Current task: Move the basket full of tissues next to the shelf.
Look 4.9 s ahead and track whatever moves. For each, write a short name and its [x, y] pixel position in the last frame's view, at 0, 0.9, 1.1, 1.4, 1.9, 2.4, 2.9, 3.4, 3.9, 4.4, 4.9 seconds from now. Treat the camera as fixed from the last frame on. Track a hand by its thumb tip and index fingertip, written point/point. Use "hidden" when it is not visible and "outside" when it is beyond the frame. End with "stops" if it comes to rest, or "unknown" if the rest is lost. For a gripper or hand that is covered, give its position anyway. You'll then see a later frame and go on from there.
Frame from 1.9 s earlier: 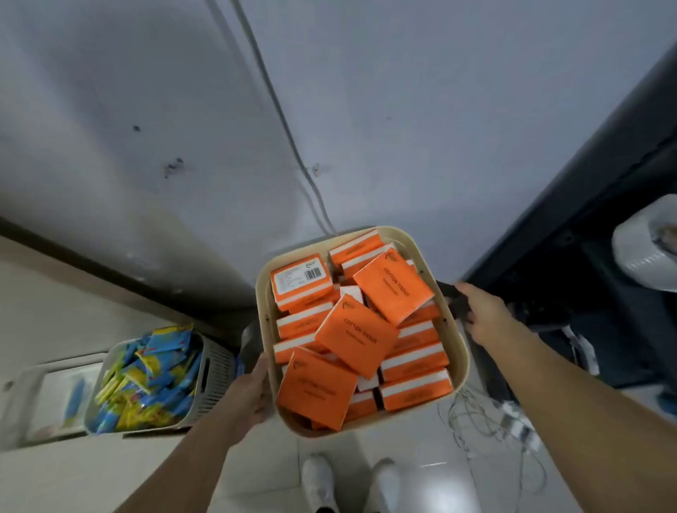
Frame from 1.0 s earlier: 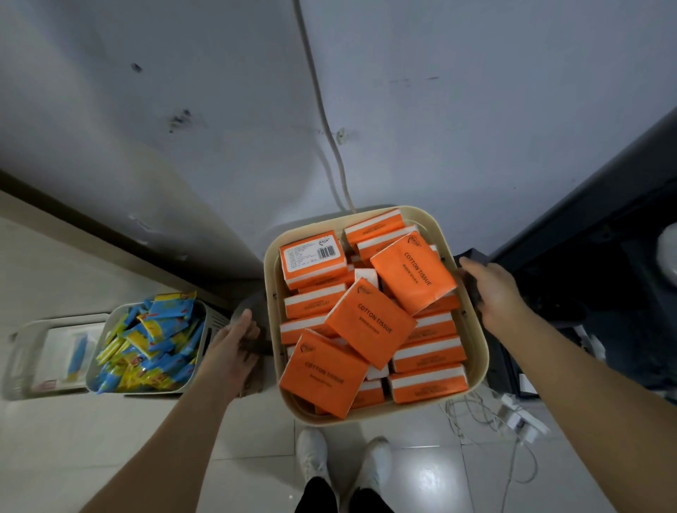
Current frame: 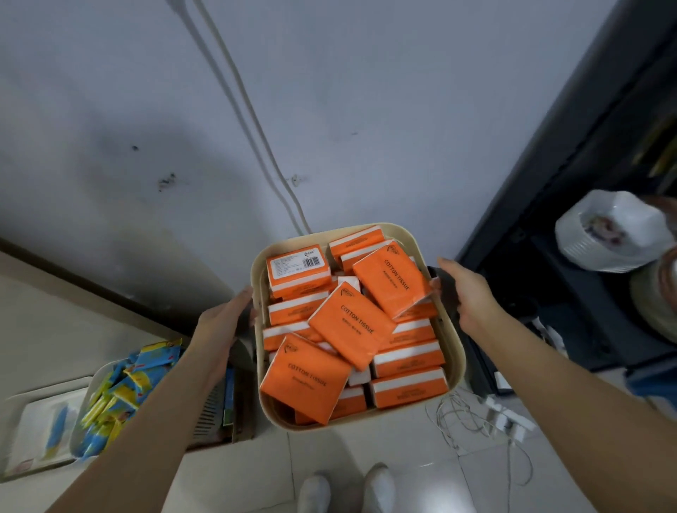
beige basket of tissue packs: [358, 326] [441, 459] outside outside outside hidden hidden hidden hidden hidden hidden
left hand: [254, 287]/[262, 309] [344, 303]/[348, 307] [414, 344]/[415, 349] [583, 449]/[577, 465] outside outside outside unknown
right hand: [434, 260]/[428, 274] [674, 498]/[656, 507] outside outside unknown

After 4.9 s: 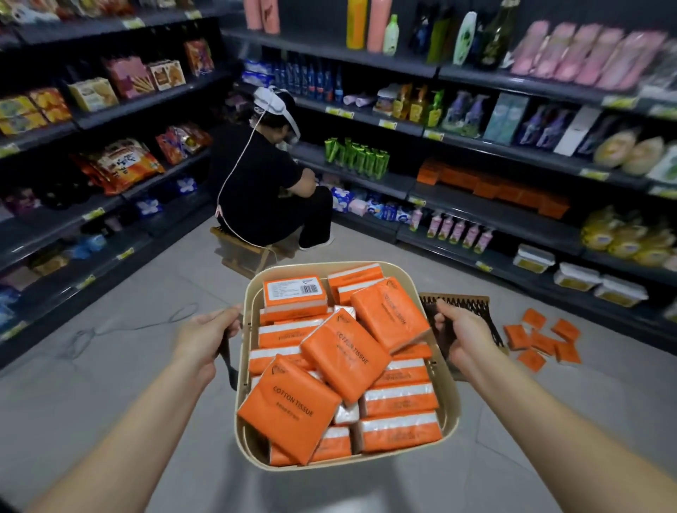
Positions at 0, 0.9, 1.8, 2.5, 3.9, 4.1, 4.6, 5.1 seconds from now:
beige basket of tissue packs: [346, 365] [355, 220] [380, 157] [424, 149] [432, 172] [425, 169] [419, 166] [406, 176]
left hand: [242, 306]/[242, 314] [300, 165]/[295, 168] [351, 118]/[350, 120] [396, 114]/[394, 114] [401, 151]/[401, 152] [395, 148]/[393, 148] [384, 147]/[387, 149] [375, 159]/[378, 159]
right hand: [436, 304]/[434, 305] [428, 197]/[426, 201] [440, 145]/[439, 144] [480, 140]/[478, 139] [477, 161]/[475, 157] [469, 159]/[468, 155] [452, 156]/[454, 154] [435, 164]/[437, 161]

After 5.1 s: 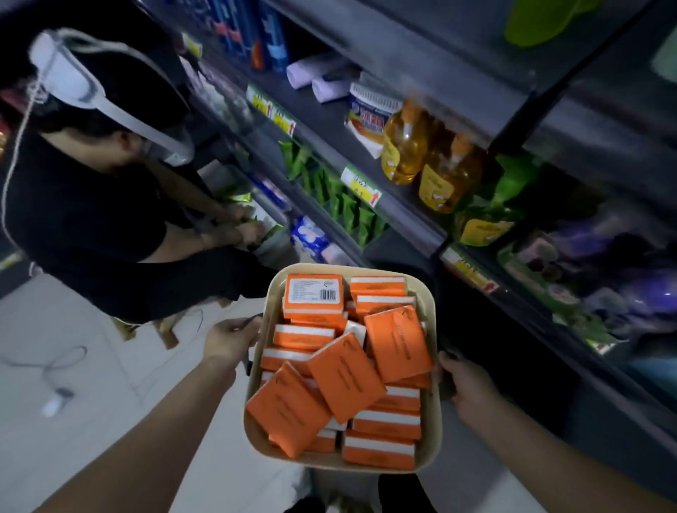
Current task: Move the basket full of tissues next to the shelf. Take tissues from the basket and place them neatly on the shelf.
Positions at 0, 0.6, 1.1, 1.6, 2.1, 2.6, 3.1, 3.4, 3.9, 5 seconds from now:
orange cotton tissue pack: [398, 343] [398, 343] [398, 343] [398, 343] [398, 343] [398, 343] [398, 343] [398, 343] [363, 398] [331, 383]
orange cotton tissue pack: [346, 377] [346, 377] [346, 377] [346, 377] [346, 377] [346, 377] [346, 377] [346, 377] [340, 352] [319, 333]
left hand: [260, 321]/[265, 326] [296, 308]/[300, 317] [324, 314]/[322, 321] [329, 307]/[321, 313] [343, 331]/[342, 321] [367, 389]/[359, 372] [352, 401]/[351, 381] [334, 380]/[332, 359] [348, 371]/[351, 347] [314, 350]/[304, 345]
right hand: [439, 354]/[440, 364] [393, 397]/[387, 396] [382, 398]/[380, 394] [397, 396]/[390, 407] [397, 360]/[396, 364] [405, 386]/[409, 384] [408, 394]/[415, 387] [381, 385]/[393, 368] [375, 374]/[382, 352] [338, 367]/[350, 359]

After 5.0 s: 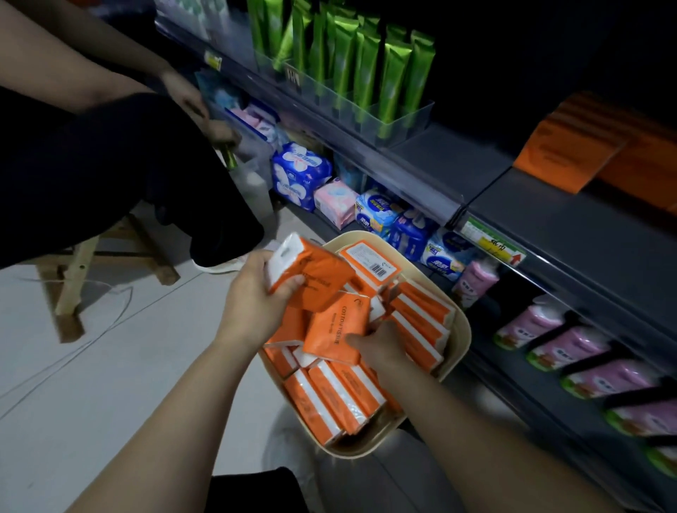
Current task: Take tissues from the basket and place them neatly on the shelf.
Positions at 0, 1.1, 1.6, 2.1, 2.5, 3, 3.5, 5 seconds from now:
orange cotton tissue pack: [336, 328] [602, 179] [555, 158] [566, 147] stops
orange cotton tissue pack: [310, 273] [485, 156] [477, 159] [510, 183] [558, 162] [535, 172] [547, 164] [547, 164]
orange cotton tissue pack: hidden hidden hidden hidden hidden hidden [328, 344] [365, 282]
left hand: [301, 272]/[281, 259] [481, 147]/[473, 120] [481, 145]/[461, 127] [507, 169]/[498, 148] [456, 228]/[453, 198] [393, 268]/[393, 244] [350, 319]/[351, 297] [367, 292]/[346, 260]
right hand: [343, 334]/[363, 326] [621, 184]/[636, 153] [577, 159]/[573, 135] [541, 182]/[542, 137] [593, 164]/[601, 129] [558, 182]/[572, 154] [414, 279]/[408, 256] [436, 325]/[428, 305]

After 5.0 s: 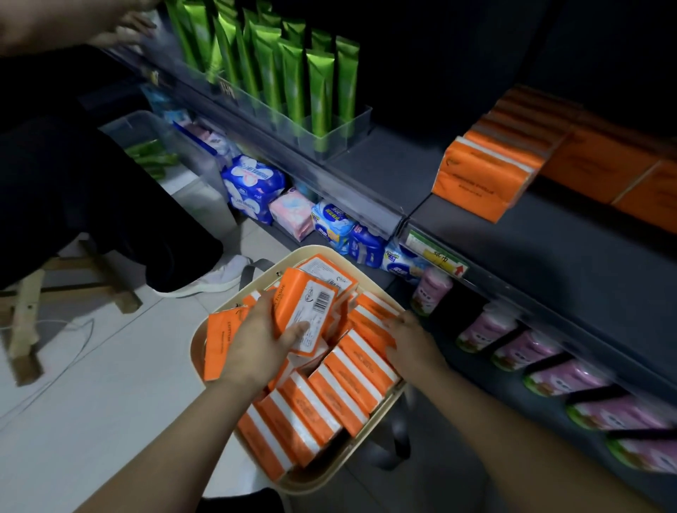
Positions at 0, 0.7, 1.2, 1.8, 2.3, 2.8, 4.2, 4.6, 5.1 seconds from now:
orange cotton tissue pack: [222, 341] [222, 341] [222, 341] [222, 341] hidden hidden [239, 346] [228, 341] [240, 349]
orange cotton tissue pack: [304, 310] [318, 253] [393, 220] [425, 206] [458, 228] [437, 240] [457, 202] stops
orange cotton tissue pack: [378, 310] [447, 191] [474, 195] [463, 189] [471, 180] stops
left hand: [307, 320]/[285, 286] [317, 271]/[287, 231] [383, 235]/[361, 194] [413, 220]/[395, 176] [428, 237]/[452, 204] [401, 238]/[383, 198] [249, 330]/[256, 299] [227, 352]/[209, 322] [234, 364]/[218, 314]
right hand: [389, 341]/[382, 320] [495, 203]/[479, 168] [504, 222]/[500, 176] [488, 214]/[493, 179] [476, 196]/[464, 206] [458, 232]/[468, 192] [365, 298]/[367, 261] [279, 338]/[288, 315] [265, 354]/[260, 324]

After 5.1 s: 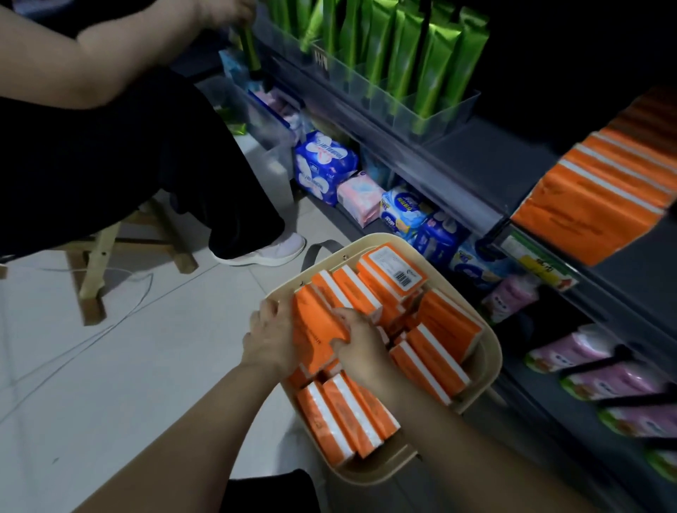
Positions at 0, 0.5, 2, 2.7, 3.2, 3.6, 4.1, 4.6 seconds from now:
orange cotton tissue pack: [316, 329] [367, 325] outside outside outside outside outside outside
orange cotton tissue pack: [438, 359] [436, 356] outside outside stops
left hand: [301, 342]/[290, 289] [347, 331]/[348, 297] outside outside [627, 247]/[646, 171] [597, 219]/[632, 175] [519, 261]/[541, 217] [372, 330]/[376, 304]
right hand: [334, 337]/[330, 306] [429, 363]/[444, 331] outside outside outside outside outside [466, 339]/[461, 308]

